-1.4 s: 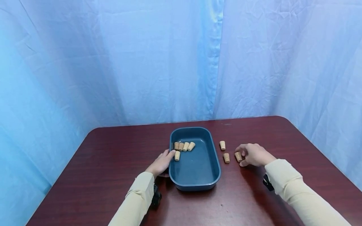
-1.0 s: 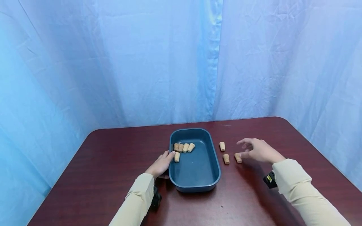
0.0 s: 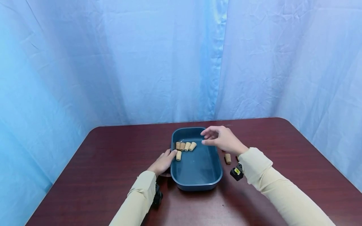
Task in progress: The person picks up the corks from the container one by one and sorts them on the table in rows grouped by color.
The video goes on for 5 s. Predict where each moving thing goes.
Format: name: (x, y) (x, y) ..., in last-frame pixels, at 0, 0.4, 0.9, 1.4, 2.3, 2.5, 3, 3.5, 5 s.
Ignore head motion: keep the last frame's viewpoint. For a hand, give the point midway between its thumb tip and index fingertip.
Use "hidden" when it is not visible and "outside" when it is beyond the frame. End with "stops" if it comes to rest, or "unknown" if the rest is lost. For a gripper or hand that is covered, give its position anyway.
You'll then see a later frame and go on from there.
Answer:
light beige cork: (179, 156) (179, 156) (179, 156) (179, 156) (178, 158) (178, 159) (182, 150) (191, 143) (229, 141)
right hand: (205, 139) (191, 141) (183, 146) (181, 153) (180, 157) (180, 158) (184, 151) (193, 144) (230, 143)

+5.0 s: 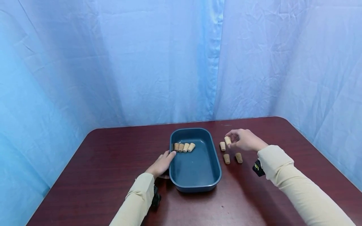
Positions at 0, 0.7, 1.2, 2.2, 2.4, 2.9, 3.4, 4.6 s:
light beige cork: (228, 141) (232, 145) stops
right hand: (229, 142) (233, 146) (234, 145) (234, 146) (235, 146) (235, 146) (235, 146) (221, 138)

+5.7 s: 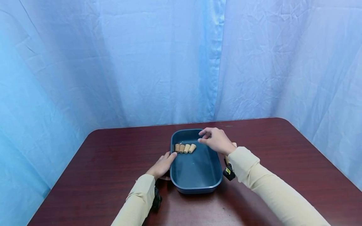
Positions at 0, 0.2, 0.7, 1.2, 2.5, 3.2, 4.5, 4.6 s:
right hand: (202, 137) (199, 136) (194, 138) (194, 141) (194, 148) (193, 147) (194, 143) (195, 143)

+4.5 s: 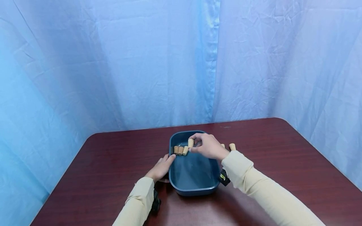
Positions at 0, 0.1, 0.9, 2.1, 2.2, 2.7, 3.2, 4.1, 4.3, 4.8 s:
light beige cork: (191, 143) (192, 143) (217, 138) (244, 147) stops
right hand: (192, 144) (193, 144) (218, 138) (245, 147) stops

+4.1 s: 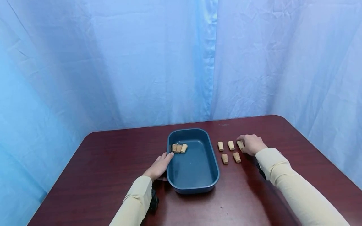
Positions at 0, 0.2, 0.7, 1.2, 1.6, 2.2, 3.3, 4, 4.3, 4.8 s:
right hand: (243, 145) (243, 145) (243, 145) (244, 146) (241, 141) (231, 137) (205, 133) (193, 133) (189, 135) (186, 141)

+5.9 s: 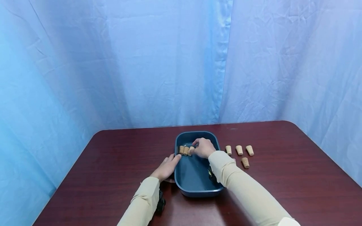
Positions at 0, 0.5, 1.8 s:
light beige cork: (191, 151) (192, 150) (196, 140)
right hand: (193, 149) (194, 151) (197, 142)

